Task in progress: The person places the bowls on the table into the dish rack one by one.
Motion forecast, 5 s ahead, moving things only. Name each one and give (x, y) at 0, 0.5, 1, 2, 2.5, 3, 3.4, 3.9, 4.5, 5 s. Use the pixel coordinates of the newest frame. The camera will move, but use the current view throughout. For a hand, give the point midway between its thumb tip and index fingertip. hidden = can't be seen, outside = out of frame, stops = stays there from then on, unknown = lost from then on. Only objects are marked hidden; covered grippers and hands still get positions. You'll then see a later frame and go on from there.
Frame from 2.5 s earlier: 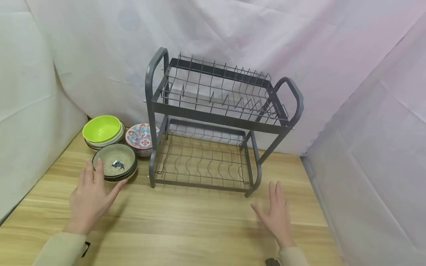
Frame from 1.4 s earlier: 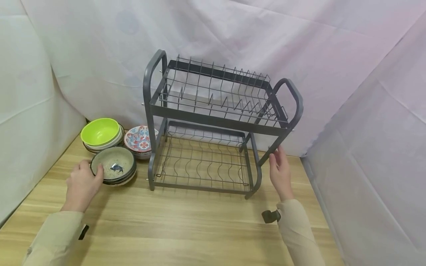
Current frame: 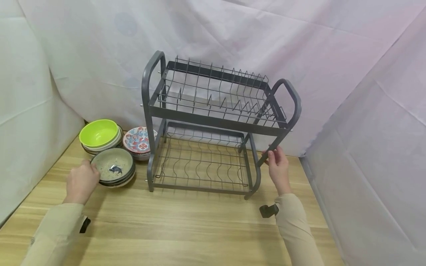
beige ceramic bowl with blue pattern: (113, 164) (111, 160) (115, 170) (142, 197) (158, 207) (172, 209) (184, 212) (191, 212) stops
left hand: (87, 169) (84, 164) (87, 169) (122, 190) (141, 198) (158, 196) (171, 198) (176, 199) (178, 199) (180, 200)
right hand: (270, 148) (269, 148) (270, 148) (270, 149) (269, 149) (269, 149) (270, 148) (254, 165) (195, 232) (196, 236)

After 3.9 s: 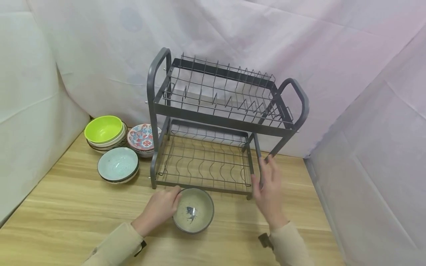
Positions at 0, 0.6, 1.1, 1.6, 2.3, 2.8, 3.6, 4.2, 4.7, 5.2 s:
beige ceramic bowl with blue pattern: (193, 211) (194, 210) (195, 212) (195, 207) (194, 181) (190, 159) (188, 147) (186, 142) (186, 137) (187, 134)
left hand: (179, 198) (181, 198) (182, 199) (184, 192) (153, 160) (154, 164) stops
right hand: (259, 166) (197, 232) (198, 235) (198, 230) (198, 197) (198, 166) (199, 152) (195, 148) (193, 142) (194, 138)

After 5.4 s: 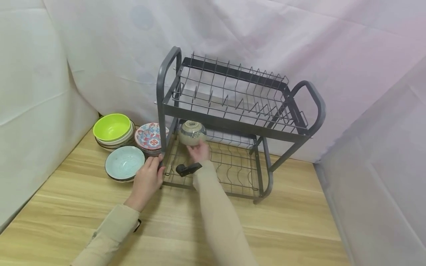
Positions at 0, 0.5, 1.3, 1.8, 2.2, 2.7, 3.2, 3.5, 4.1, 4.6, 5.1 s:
right hand: (198, 137) (199, 138) (198, 140) (198, 141) (204, 140) (222, 153) (251, 169) (280, 167) (296, 152) (292, 150) (290, 150)

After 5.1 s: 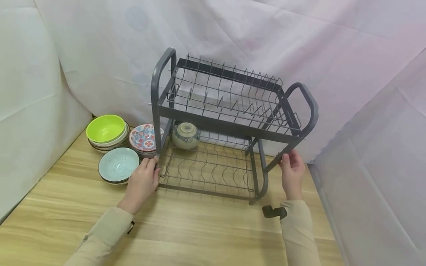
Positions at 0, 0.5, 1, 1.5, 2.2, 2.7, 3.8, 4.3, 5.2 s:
light blue ceramic bowl: (118, 165) (118, 165) (118, 165) (121, 164) (121, 164) (121, 164) (122, 172) (132, 190) (168, 213)
left hand: (156, 166) (142, 158) (109, 158) (99, 165) (96, 162) (96, 159) (102, 160) (116, 175) (158, 194)

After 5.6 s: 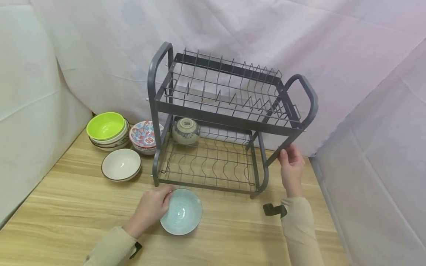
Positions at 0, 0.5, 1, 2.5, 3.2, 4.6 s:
light blue ceramic bowl: (181, 212) (191, 212) (193, 211) (199, 203) (209, 176) (218, 145)
left hand: (172, 193) (182, 193) (186, 192) (174, 175) (156, 161) (156, 162)
right hand: (283, 147) (233, 190) (199, 233) (205, 224) (218, 190) (228, 151)

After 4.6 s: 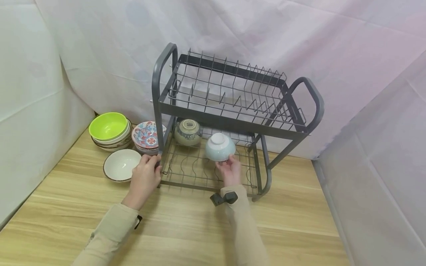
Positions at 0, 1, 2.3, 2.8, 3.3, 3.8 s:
light blue ceramic bowl: (220, 147) (218, 141) (216, 136) stops
right hand: (230, 153) (226, 149) (224, 142) (225, 142) (225, 143) (230, 144)

